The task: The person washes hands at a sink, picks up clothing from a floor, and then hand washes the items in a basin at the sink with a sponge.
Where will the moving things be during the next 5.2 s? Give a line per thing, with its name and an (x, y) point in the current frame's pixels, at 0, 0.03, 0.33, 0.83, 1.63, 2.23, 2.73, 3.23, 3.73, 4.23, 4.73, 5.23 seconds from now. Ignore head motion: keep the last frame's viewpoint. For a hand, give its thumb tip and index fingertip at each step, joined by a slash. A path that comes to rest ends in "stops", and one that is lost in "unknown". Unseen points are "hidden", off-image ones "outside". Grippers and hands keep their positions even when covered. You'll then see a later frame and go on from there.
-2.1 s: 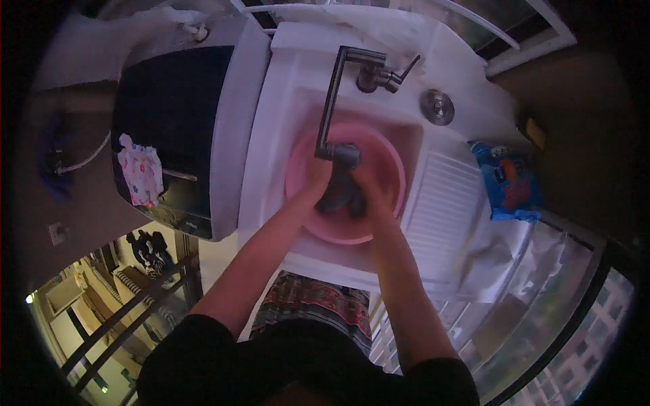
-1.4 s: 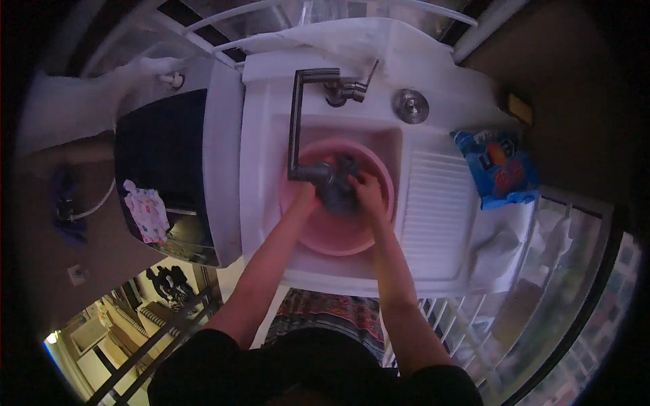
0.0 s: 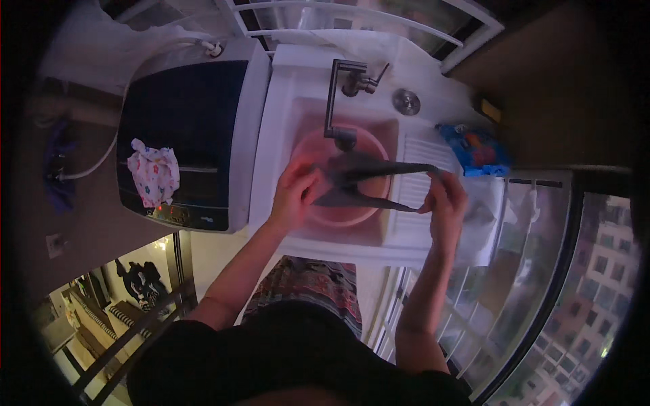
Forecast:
dark gray underwear: (350, 181) (350, 182) (344, 185) (337, 192) (332, 213) (331, 179) (333, 194) (324, 193) (323, 180) (324, 181) (332, 184) (320, 186)
left hand: (312, 176)/(318, 163) (314, 176)/(320, 162) (350, 190)/(354, 187) (279, 164)/(290, 156) (327, 201)/(330, 208) (307, 158)/(310, 161) (324, 153)/(319, 143) (309, 189)/(326, 189) (302, 174)/(303, 181) (317, 144)/(333, 136) (302, 161)/(303, 158) (302, 183)/(304, 186)
right hand: (433, 178)/(426, 174) (432, 179)/(425, 173) (373, 182)/(367, 168) (380, 188)/(380, 181) (343, 205)/(344, 192) (338, 167)/(349, 149) (325, 178)/(330, 170) (326, 180)/(332, 171) (335, 183)/(339, 166) (315, 197)/(318, 179) (334, 158)/(332, 156) (325, 163)/(326, 158)

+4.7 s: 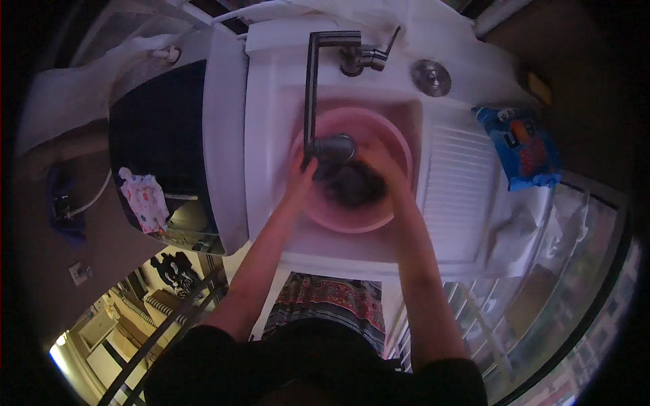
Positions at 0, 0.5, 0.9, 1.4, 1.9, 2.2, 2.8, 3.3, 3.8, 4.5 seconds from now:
dark gray underwear: (350, 183) (340, 179) (357, 166) (343, 163) (357, 175) (327, 181) (357, 181) (342, 175) (328, 192) (339, 174)
left hand: (312, 157)/(315, 152) (320, 176)/(324, 177) (330, 171)/(325, 162) (320, 150)/(327, 152) (335, 155)/(343, 156) (326, 180)/(332, 177) (308, 157)/(318, 156) (317, 184)/(316, 175) (332, 162)/(341, 150) (322, 168)/(318, 157)
right hand: (351, 150)/(350, 147) (343, 155)/(345, 147) (376, 153)/(389, 141) (348, 174)/(353, 156) (356, 165)/(366, 157) (358, 188)/(361, 184) (397, 167)/(392, 172) (352, 188)/(349, 166) (322, 205)/(329, 185) (354, 186)/(346, 167)

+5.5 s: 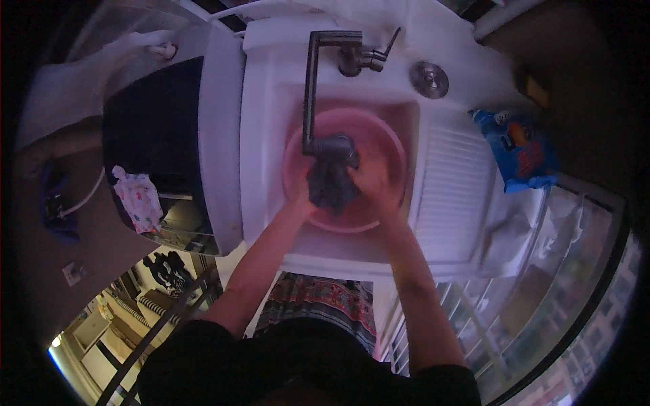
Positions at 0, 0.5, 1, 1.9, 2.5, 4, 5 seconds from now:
dark gray underwear: (332, 181) (332, 178) (345, 163) (333, 155) (337, 168) (359, 177) (352, 167)
left hand: (306, 156)/(330, 157) (353, 214)/(358, 210) (309, 154)/(322, 152) (302, 162)/(297, 153) (311, 149)/(320, 151) (332, 171)/(344, 165) (325, 174)/(323, 168)
right hand: (348, 174)/(359, 156) (352, 175)/(358, 156) (351, 170)/(357, 155) (357, 172)/(356, 153) (348, 170)/(352, 157) (389, 173)/(370, 157) (401, 189)/(398, 183)

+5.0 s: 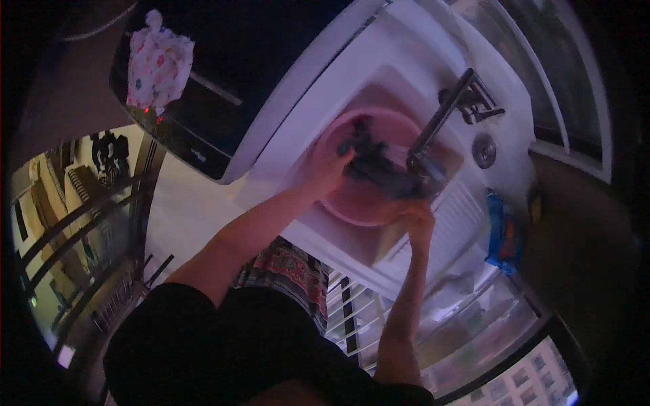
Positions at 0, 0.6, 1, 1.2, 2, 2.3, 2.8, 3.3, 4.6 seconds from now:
dark gray underwear: (378, 167) (372, 164) (359, 148) (351, 152) (398, 212) (396, 208) (400, 209) (387, 208) (335, 200)
left hand: (353, 159)/(348, 150) (359, 152)/(368, 157) (335, 153)/(325, 135) (330, 165)/(324, 148) (388, 193)/(400, 193) (398, 224)/(397, 192) (397, 223)/(398, 191) (392, 207)/(395, 191) (329, 195)/(333, 190)
right hand: (406, 211)/(407, 205) (494, 127)/(488, 121) (365, 178)/(382, 161) (363, 180)/(370, 158) (431, 220)/(420, 194) (413, 181)/(411, 171) (397, 213)/(410, 207) (410, 202)/(407, 201) (372, 216)/(371, 213)

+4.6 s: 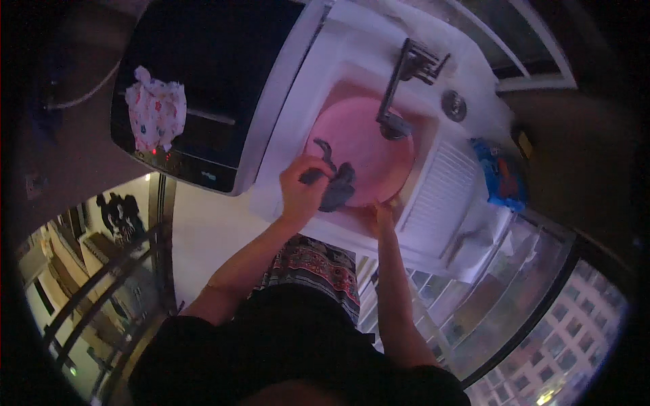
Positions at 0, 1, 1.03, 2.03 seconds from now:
dark gray underwear: (333, 184) (259, 150) (253, 150) (358, 161)
pink plastic basin: (361, 152) (415, 172) (417, 172) (365, 155)
left hand: (325, 177)/(327, 171) (209, 125)/(208, 109) (205, 125)/(203, 108) (318, 136)/(322, 129)
right hand: (378, 199)/(377, 198) (440, 132)/(443, 131) (442, 130)/(446, 129) (424, 148)/(431, 138)

